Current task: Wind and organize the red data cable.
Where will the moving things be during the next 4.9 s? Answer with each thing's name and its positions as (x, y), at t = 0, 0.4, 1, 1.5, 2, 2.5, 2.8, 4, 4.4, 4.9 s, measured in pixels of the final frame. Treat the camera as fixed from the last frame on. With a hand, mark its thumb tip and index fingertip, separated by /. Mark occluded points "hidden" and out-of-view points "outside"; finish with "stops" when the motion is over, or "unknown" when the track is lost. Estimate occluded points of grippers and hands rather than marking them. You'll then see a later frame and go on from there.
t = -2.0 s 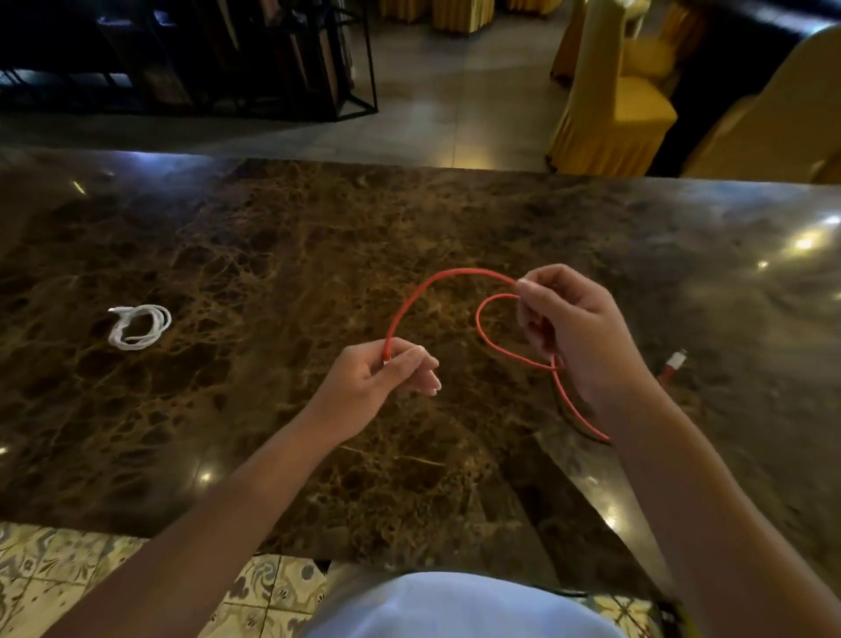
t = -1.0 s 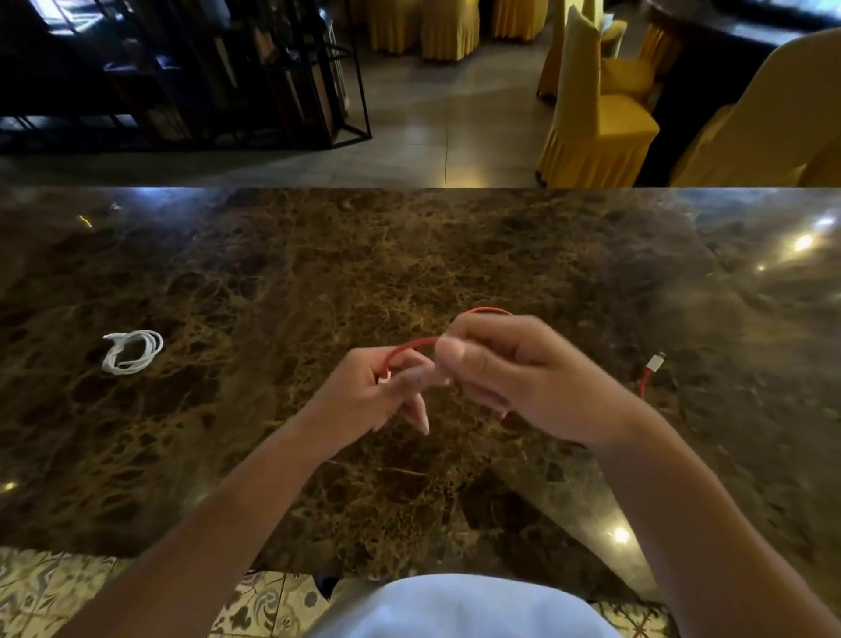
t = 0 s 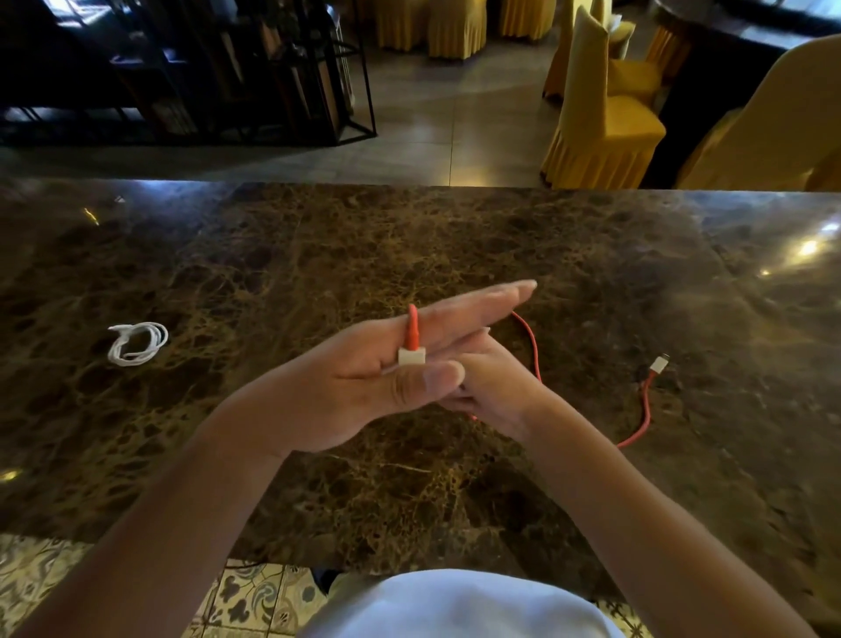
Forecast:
red data cable: (414, 326) (448, 335) (423, 375) (443, 396) (451, 400) (385, 315) (400, 372) (403, 379) (469, 453) (446, 346)
left hand: (470, 373)/(502, 307) (431, 343)/(450, 271) (409, 377)/(456, 340) (428, 463)/(493, 450) (488, 439)/(523, 432) (418, 324)/(443, 290) (404, 341)/(424, 304) (401, 393)/(416, 401) (477, 495)/(526, 487) (494, 408)/(520, 336)
right hand: (416, 357)/(416, 382) (427, 369)/(432, 419) (438, 390)/(436, 399) (459, 314)/(455, 330) (426, 341)/(444, 366) (400, 375)/(386, 416) (429, 384)/(413, 399) (414, 404)/(424, 418) (438, 371)/(446, 377) (433, 391)/(465, 418)

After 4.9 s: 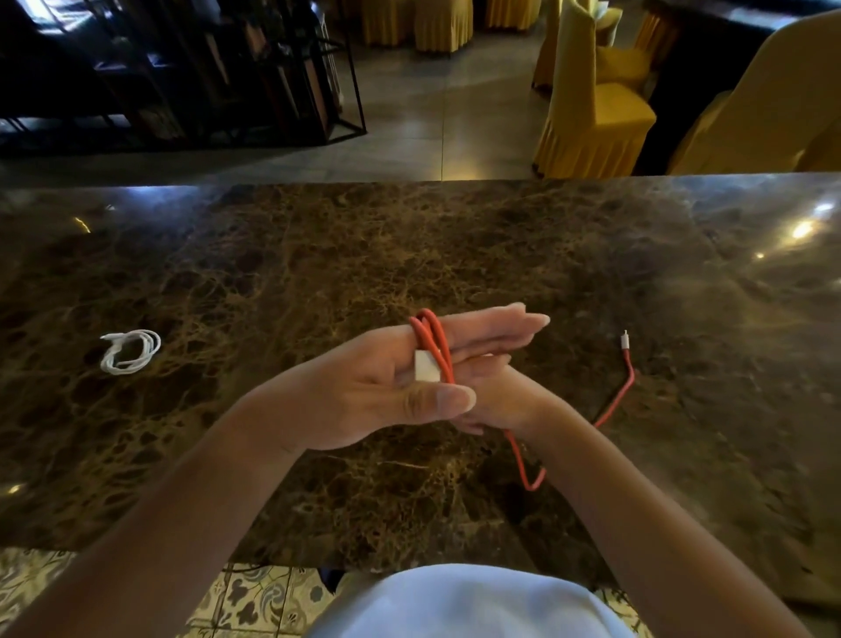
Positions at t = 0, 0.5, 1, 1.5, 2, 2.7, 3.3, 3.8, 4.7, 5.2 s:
red data cable: (436, 342) (368, 310) (429, 364) (488, 404) (434, 319) (422, 353) (464, 399) (381, 340) (397, 345) (508, 440)
left hand: (483, 401)/(509, 329) (404, 356)/(428, 278) (435, 402)/(434, 424) (506, 484)/(556, 427) (484, 393)/(493, 289) (476, 439)/(472, 333) (504, 475)/(521, 395) (377, 313)/(401, 306) (409, 378)/(449, 346) (508, 491)/(550, 474)
right hand: (427, 388)/(457, 413) (434, 388)/(451, 430) (435, 373)/(451, 384) (440, 348)/(465, 363) (426, 348)/(429, 378) (433, 388)/(433, 395) (459, 324)/(481, 341) (444, 382)/(485, 403) (508, 362)/(540, 405) (470, 293)/(487, 328)

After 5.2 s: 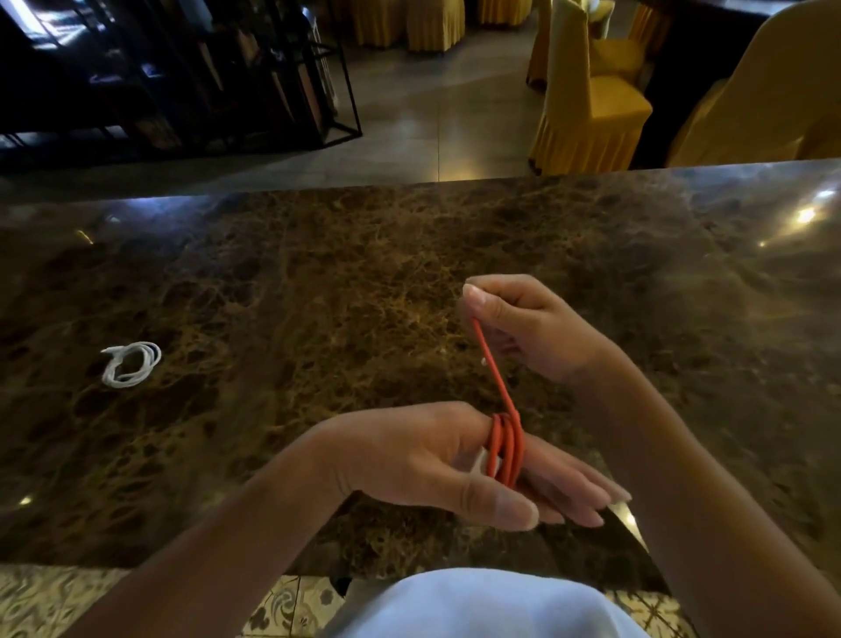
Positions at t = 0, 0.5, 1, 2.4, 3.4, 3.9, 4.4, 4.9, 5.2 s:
red data cable: (507, 445) (449, 338) (423, 326) (468, 358) (439, 340) (432, 334) (509, 444) (444, 366) (441, 401)
left hand: (508, 497)/(551, 477) (440, 380)/(464, 345) (413, 287)/(449, 287) (462, 308)/(517, 326) (437, 300)/(481, 289) (420, 291)/(458, 281) (553, 461)/(603, 481) (473, 377)/(518, 352) (456, 432)/(501, 399)
right hand: (465, 297)/(484, 332) (440, 381)/(462, 448) (445, 389)/(433, 367) (497, 377)/(470, 369) (468, 356)/(476, 359) (517, 329)/(524, 324) (451, 289)/(475, 308) (468, 321)/(485, 359) (420, 352)/(452, 340)

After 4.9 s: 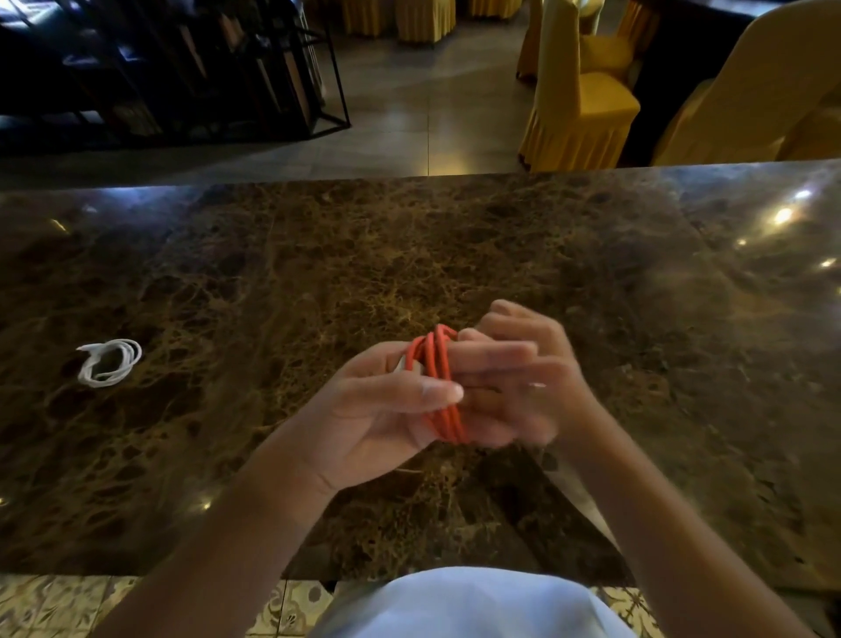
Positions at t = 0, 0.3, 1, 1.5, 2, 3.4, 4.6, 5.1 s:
red data cable: (439, 368) (436, 404) (351, 330) (352, 355) (320, 309) (413, 328) (424, 347) (409, 342)
left hand: (470, 382)/(515, 355) (450, 435)/(495, 401) (340, 320)/(370, 294) (336, 332)/(368, 309) (303, 275)/(332, 253) (369, 285)/(450, 290) (390, 303)/(474, 325) (334, 291)/(435, 304)
right hand: (464, 323)/(479, 360) (416, 357)/(448, 343) (429, 429)/(482, 432) (513, 330)/(571, 354) (526, 320)/(575, 350) (391, 418)/(398, 405) (449, 359)/(431, 351) (442, 363)/(444, 344)

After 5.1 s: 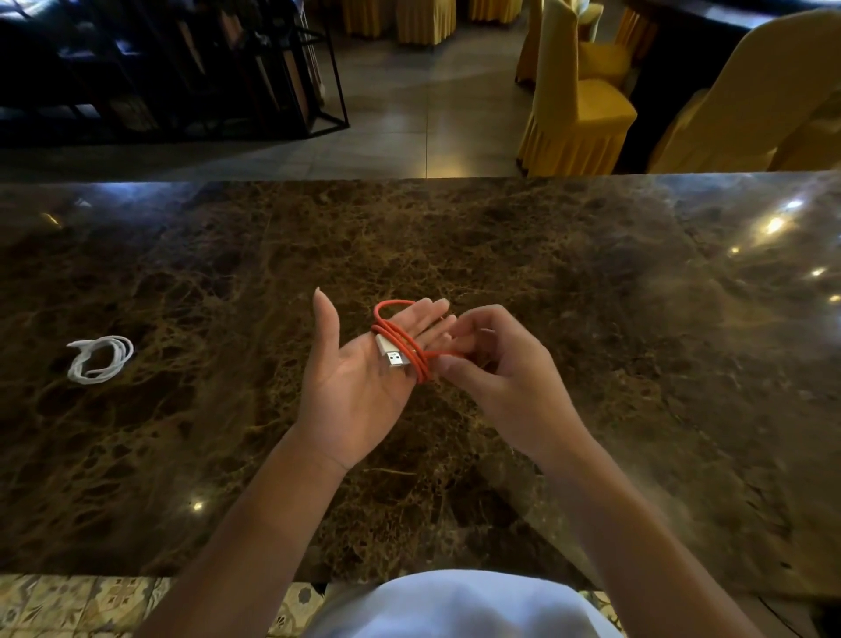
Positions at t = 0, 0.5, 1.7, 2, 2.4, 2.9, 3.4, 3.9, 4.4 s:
red data cable: (405, 343) (420, 355) (422, 351) (416, 349) (409, 346) (405, 349) (424, 356) (418, 362) (397, 379)
left hand: (331, 291)/(432, 305) (400, 310)/(456, 319) (340, 296)/(437, 314) (343, 303)/(434, 320) (328, 302)/(421, 317) (335, 309)/(422, 329) (331, 317)/(429, 342) (396, 349)/(435, 331) (399, 367)/(415, 326)
right hand: (438, 365)/(440, 346) (447, 377)/(437, 355) (466, 352)/(460, 339) (419, 389)/(403, 372) (400, 395)/(388, 360) (405, 391)/(395, 371) (396, 411)/(389, 401) (398, 430)/(389, 406) (464, 339)/(460, 323)

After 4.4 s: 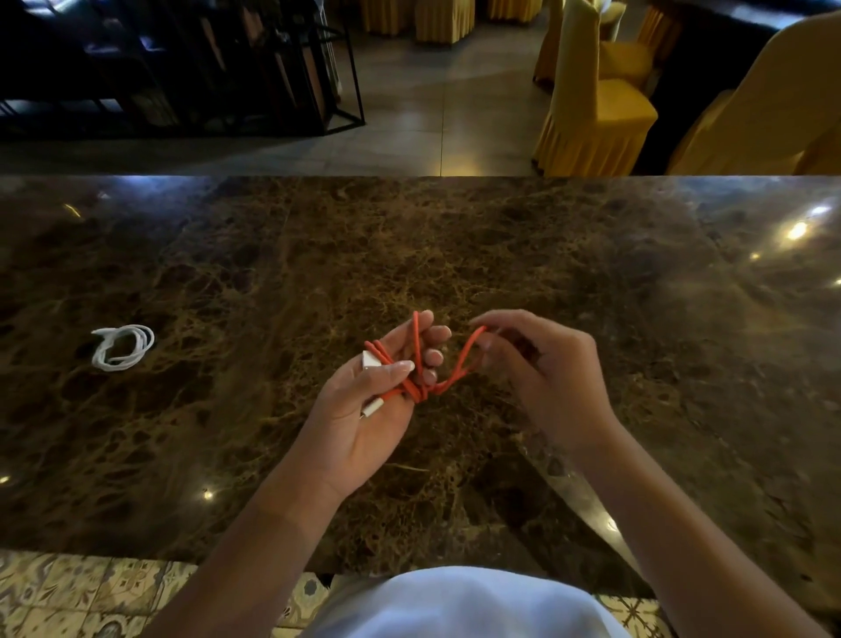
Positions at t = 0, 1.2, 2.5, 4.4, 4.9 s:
red data cable: (415, 374) (395, 358) (382, 373) (479, 399) (379, 328)
left hand: (419, 361)/(434, 322) (402, 350)/(416, 318) (367, 331)/(395, 308) (437, 340)/(495, 303) (398, 290)/(413, 282)
right hand: (483, 336)/(478, 320) (448, 360)/(453, 318) (426, 344)/(428, 371) unknown

